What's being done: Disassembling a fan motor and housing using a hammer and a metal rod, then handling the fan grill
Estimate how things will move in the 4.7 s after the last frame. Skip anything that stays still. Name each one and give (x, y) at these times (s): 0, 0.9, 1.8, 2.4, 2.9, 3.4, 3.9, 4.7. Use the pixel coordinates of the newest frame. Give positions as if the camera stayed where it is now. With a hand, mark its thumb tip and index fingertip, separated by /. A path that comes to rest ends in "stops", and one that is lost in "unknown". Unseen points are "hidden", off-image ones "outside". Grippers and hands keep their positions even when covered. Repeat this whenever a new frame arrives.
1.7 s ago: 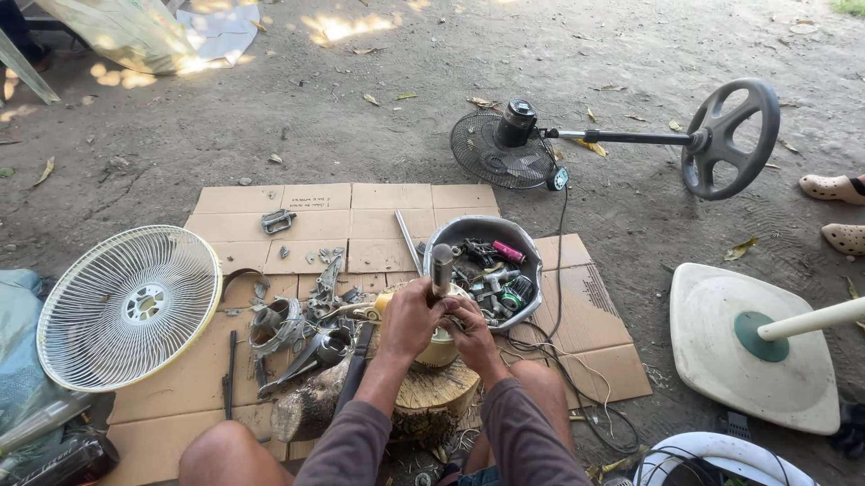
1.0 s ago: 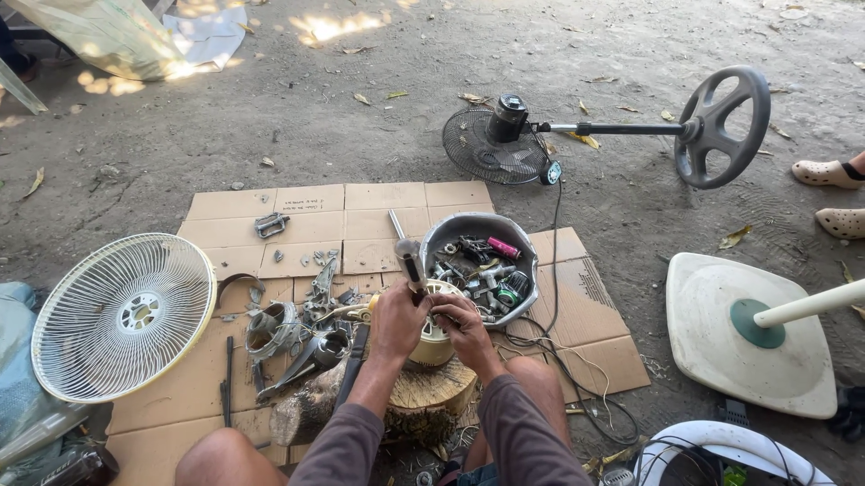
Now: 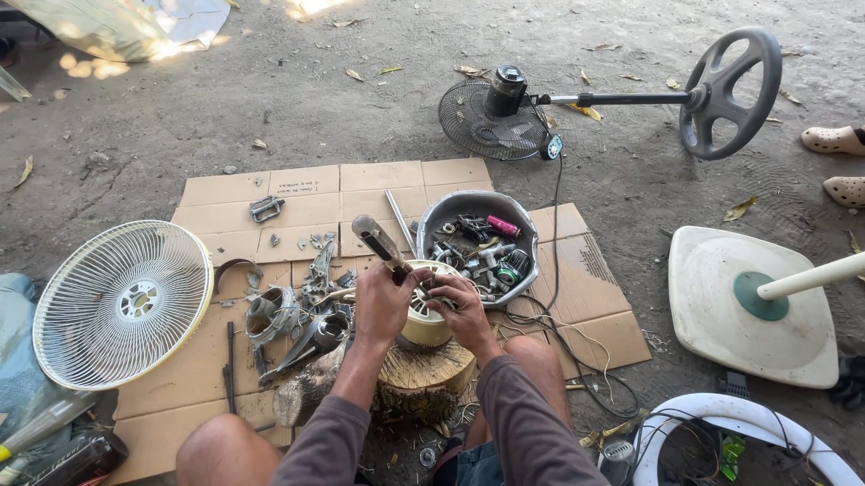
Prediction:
screwdriver with a metal-capped handle: (388, 254) (390, 240) (424, 230) (434, 212) (432, 212) (429, 213) (417, 234) (415, 237)
left hand: (430, 270)/(411, 281) (413, 248)/(393, 241) (427, 209)/(420, 166) (441, 206)/(439, 204) (440, 211)/(446, 193) (446, 213)/(426, 202) (429, 253)/(413, 236) (428, 264)/(419, 267)
right hand: (425, 305)/(426, 298) (439, 252)/(424, 255) (413, 280)/(418, 279) (413, 277)/(411, 280) (414, 276)/(413, 277) (413, 279)/(415, 277) (418, 280)/(420, 276) (414, 283)/(423, 272)

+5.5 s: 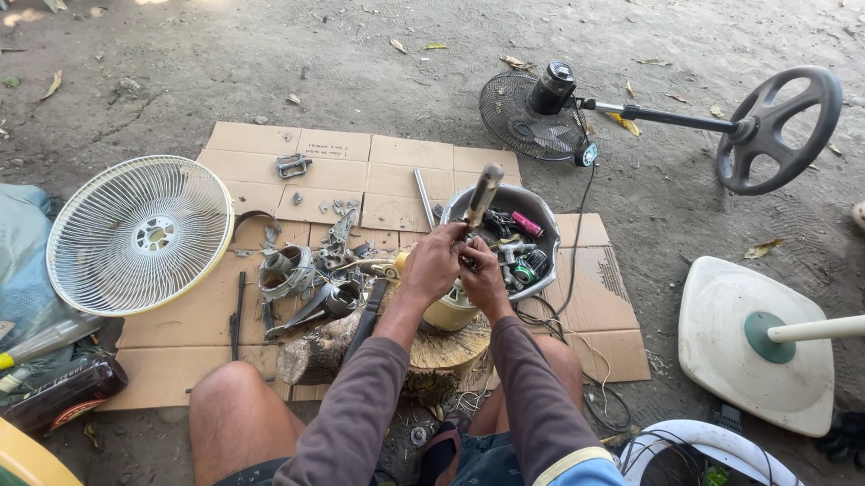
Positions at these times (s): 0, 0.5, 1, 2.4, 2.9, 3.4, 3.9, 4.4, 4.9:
screwdriver with a metal-capped handle: (477, 207) (466, 205) (464, 210) (362, 275) (360, 313) (382, 328) (372, 317) (436, 211) (451, 208)
left hand: (462, 242)/(468, 234) (455, 240)/(458, 239) (459, 239)/(456, 239) (388, 290)/(392, 289) (376, 345)/(380, 331) (391, 346)/(395, 331) (389, 327)/(394, 316) (446, 235)/(447, 236) (458, 232)/(458, 235)

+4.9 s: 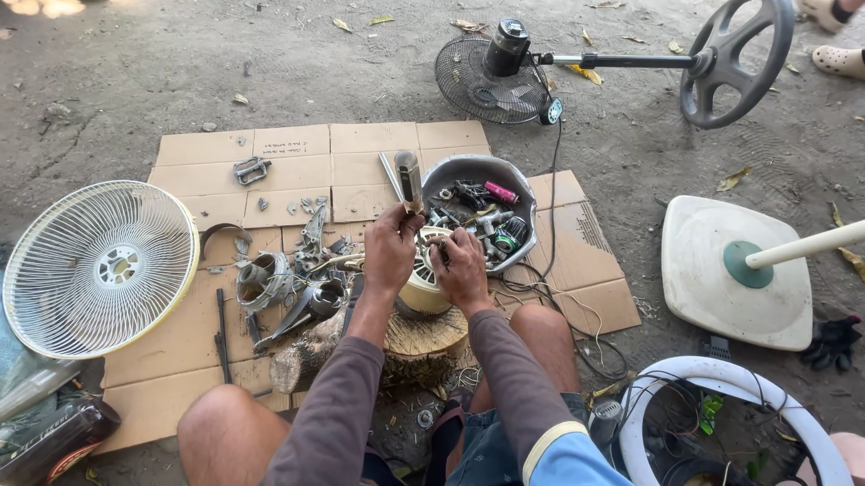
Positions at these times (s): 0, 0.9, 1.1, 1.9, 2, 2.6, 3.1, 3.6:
screwdriver with a metal-capped handle: (411, 190) (409, 182) (411, 184) (414, 188) (413, 187) (333, 273) (342, 314) (331, 306)
left hand: (423, 215)/(424, 217) (422, 203)/(423, 206) (423, 207)/(425, 208) (427, 212)/(427, 214) (427, 211)/(428, 214) (361, 299)/(362, 282) (364, 338)/(362, 323) (352, 329)/(350, 313)
right hand: (434, 247)/(429, 246) (418, 256)/(432, 224) (417, 253)/(429, 233) (423, 249)/(440, 243) (424, 249)/(437, 244) (437, 243)/(446, 246) (475, 228)/(459, 229) (444, 230)/(446, 244)

